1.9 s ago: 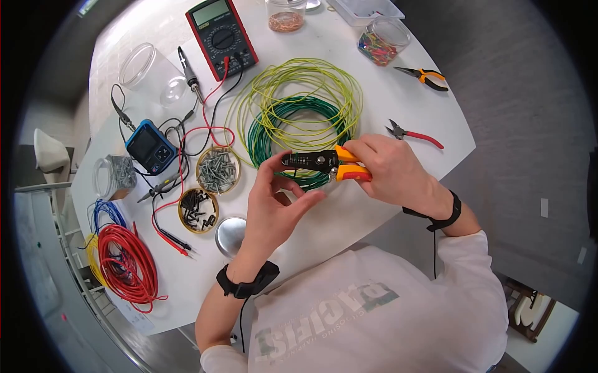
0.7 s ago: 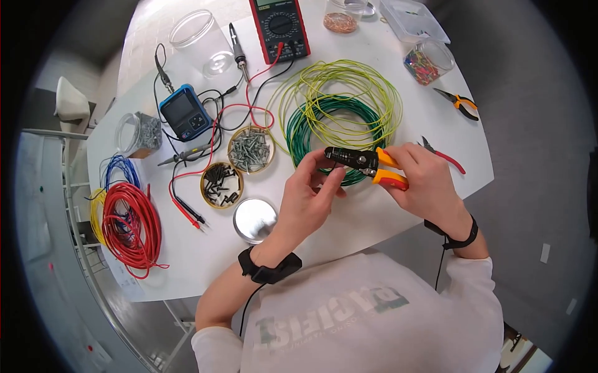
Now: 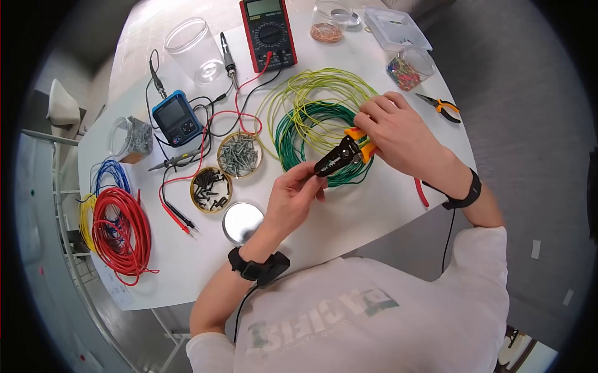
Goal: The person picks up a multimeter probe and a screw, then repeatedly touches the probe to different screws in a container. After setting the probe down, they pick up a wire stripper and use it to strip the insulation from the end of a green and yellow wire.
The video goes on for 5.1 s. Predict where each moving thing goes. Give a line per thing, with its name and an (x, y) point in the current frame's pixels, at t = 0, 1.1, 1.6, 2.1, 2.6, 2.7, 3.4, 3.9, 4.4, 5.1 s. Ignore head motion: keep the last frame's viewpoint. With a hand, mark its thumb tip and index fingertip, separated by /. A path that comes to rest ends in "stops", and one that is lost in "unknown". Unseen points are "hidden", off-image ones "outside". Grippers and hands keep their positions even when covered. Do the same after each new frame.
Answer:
orange-handled wire stripper: (354, 149) (309, 151) (269, 180) (328, 188) (353, 178) (359, 176) (364, 162) (361, 167) (361, 159) (363, 154)
left hand: (322, 176)/(328, 170) (334, 185)/(340, 179) (328, 178)/(327, 162) (327, 166)/(333, 166) (325, 163)/(331, 163) (326, 164)/(334, 164) (330, 166)/(334, 168) (327, 166)/(332, 167) (325, 165)/(329, 165) (325, 174)/(330, 162)
right hand: (375, 136)/(365, 123) (302, 143)/(270, 131) (285, 192)/(219, 156) (353, 270)/(341, 233) (385, 211)/(372, 178) (387, 207)/(380, 175) (385, 180)/(381, 148) (376, 178)/(379, 159) (378, 165)/(380, 146) (382, 162)/(380, 143)

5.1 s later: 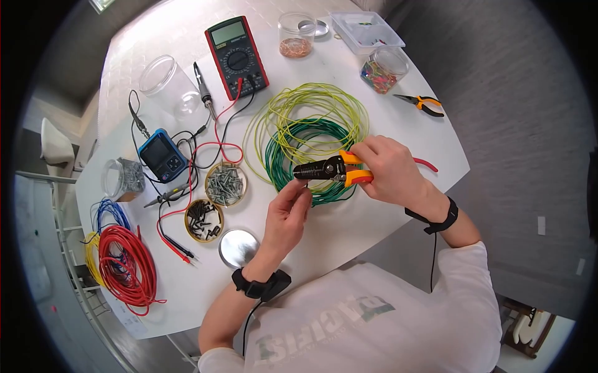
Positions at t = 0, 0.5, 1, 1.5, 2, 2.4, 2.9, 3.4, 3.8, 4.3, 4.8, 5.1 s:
orange-handled wire stripper: (342, 169) (356, 147) (348, 178) (352, 191) (335, 192) (357, 168) (370, 169) (404, 160) (401, 162) (402, 162) (390, 181) (402, 175)
left hand: (306, 194)/(311, 181) (314, 199)/(320, 189) (290, 195)/(292, 188) (285, 197)/(296, 179) (292, 181)/(288, 179) (292, 185)/(286, 177) (291, 183)/(290, 180) (297, 185)/(298, 180) (300, 190)/(308, 187) (301, 184)/(302, 180) (364, 210)/(363, 217) (377, 208)/(376, 217)
right hand: (362, 174)/(357, 156) (367, 164)/(366, 144) (358, 194)/(357, 185) (364, 203)/(352, 189) (353, 206)/(344, 190) (361, 188)/(354, 176) (378, 187)/(368, 180) (398, 178)/(393, 171) (394, 178)/(391, 173) (395, 176)/(392, 173) (367, 212)/(369, 193) (381, 207)/(381, 195)

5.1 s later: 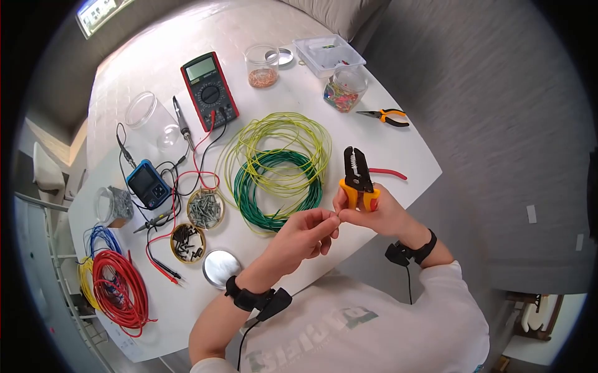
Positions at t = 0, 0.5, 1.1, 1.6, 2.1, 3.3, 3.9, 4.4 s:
orange-handled wire stripper: (359, 185) (376, 56) (319, 141) (314, 107) (301, 110) (296, 127) (285, 147) (325, 160)
left hand: (338, 218)/(339, 226) (338, 220)/(344, 225) (299, 179)/(293, 159) (313, 205)/(316, 195) (312, 211)/(317, 204) (285, 173)/(278, 149) (282, 167)/(290, 166) (284, 168)/(288, 163)
right hand: (342, 217)/(341, 205) (370, 71)/(374, 65) (340, 150)/(336, 125) (322, 117)/(322, 107) (316, 116)/(315, 108) (316, 132)/(315, 108) (312, 143)/(309, 126) (329, 181)/(332, 163)

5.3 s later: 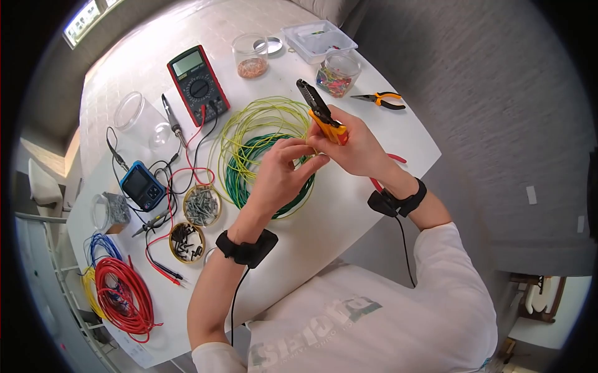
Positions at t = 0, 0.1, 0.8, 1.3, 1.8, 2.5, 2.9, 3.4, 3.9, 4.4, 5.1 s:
orange-handled wire stripper: (321, 115) (321, 117) (325, 122) (319, 122) (328, 123) (355, 147) (350, 148) (342, 152) (340, 152) (339, 153) (343, 149)
left hand: (324, 163)/(318, 156) (321, 159)/(315, 152) (320, 163)/(318, 160) (317, 161)/(318, 155) (320, 163)/(321, 159) (310, 157)/(315, 147) (310, 157)/(316, 150) (310, 159)/(318, 152) (310, 158)/(318, 156) (307, 157)/(317, 156) (321, 160)/(313, 142)
right hand: (315, 139)/(318, 132) (314, 139)/(315, 131) (321, 146)/(319, 138) (322, 148)/(321, 137) (333, 150)/(326, 136) (368, 161)/(367, 135) (366, 160)/(363, 134) (358, 163)/(353, 138) (357, 165)/(351, 140) (359, 164)/(352, 148) (357, 159)/(359, 147)

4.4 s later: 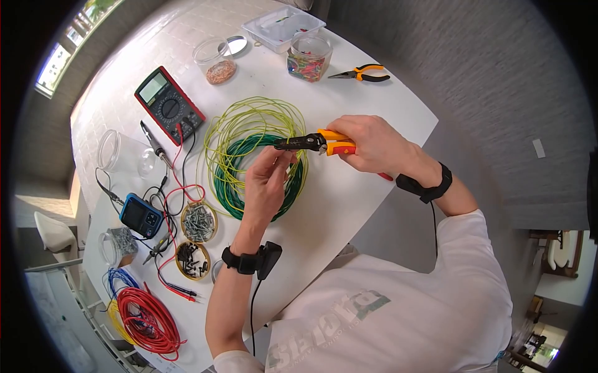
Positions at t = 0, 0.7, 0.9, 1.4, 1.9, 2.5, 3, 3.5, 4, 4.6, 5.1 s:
orange-handled wire stripper: (320, 143) (324, 138) (324, 139) (325, 141) (328, 136) (326, 126) (312, 124) (309, 125) (271, 123) (335, 148) (344, 144)
short yellow wire piece: (287, 142) (290, 138) (289, 139) (290, 140) (294, 137) (308, 139) (317, 142) hidden hidden (311, 133) (312, 133)
left hand: (287, 155)/(296, 151) (301, 155)/(290, 137) (318, 161)/(289, 130) (311, 150)/(288, 133) (299, 149)/(300, 141) (306, 149)/(311, 145) (313, 154)/(316, 150) (322, 157)/(324, 157) (321, 152)/(325, 153) (311, 140)/(317, 142) (312, 140)/(317, 143)
right hand: (344, 150)/(333, 134) (342, 145)/(341, 132) (342, 146)/(341, 131) (343, 149)/(344, 131) (336, 151)/(346, 129) (340, 126)/(327, 113) (322, 115)/(297, 99) (295, 112)/(277, 99) (266, 135)/(225, 103) (365, 180)/(354, 160) (378, 169)/(360, 140)

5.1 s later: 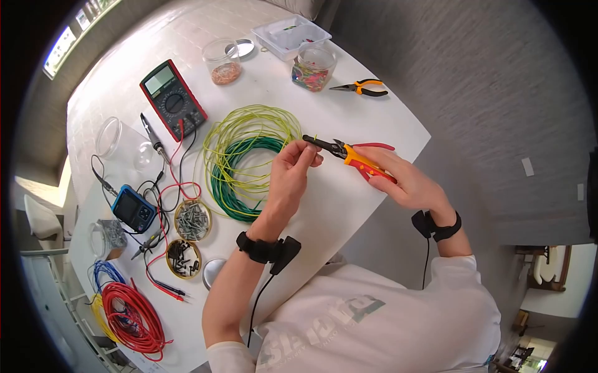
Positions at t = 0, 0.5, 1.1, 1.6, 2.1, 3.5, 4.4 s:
orange-handled wire stripper: (345, 153) (345, 137) (351, 151) (346, 144) (346, 142) (347, 57) (311, 125)
left hand: (313, 146)/(318, 150) (318, 151)/(323, 152) (319, 152)/(323, 159) (316, 151)/(322, 153) (316, 151)/(320, 152) (326, 159)/(333, 150) (319, 166)/(304, 143)
right hand: (375, 178)/(360, 150) (361, 138)/(356, 123) (356, 164)/(367, 158) (356, 159)/(362, 137) (355, 157)/(362, 135) (344, 65)/(359, 77) (328, 134)/(333, 110)

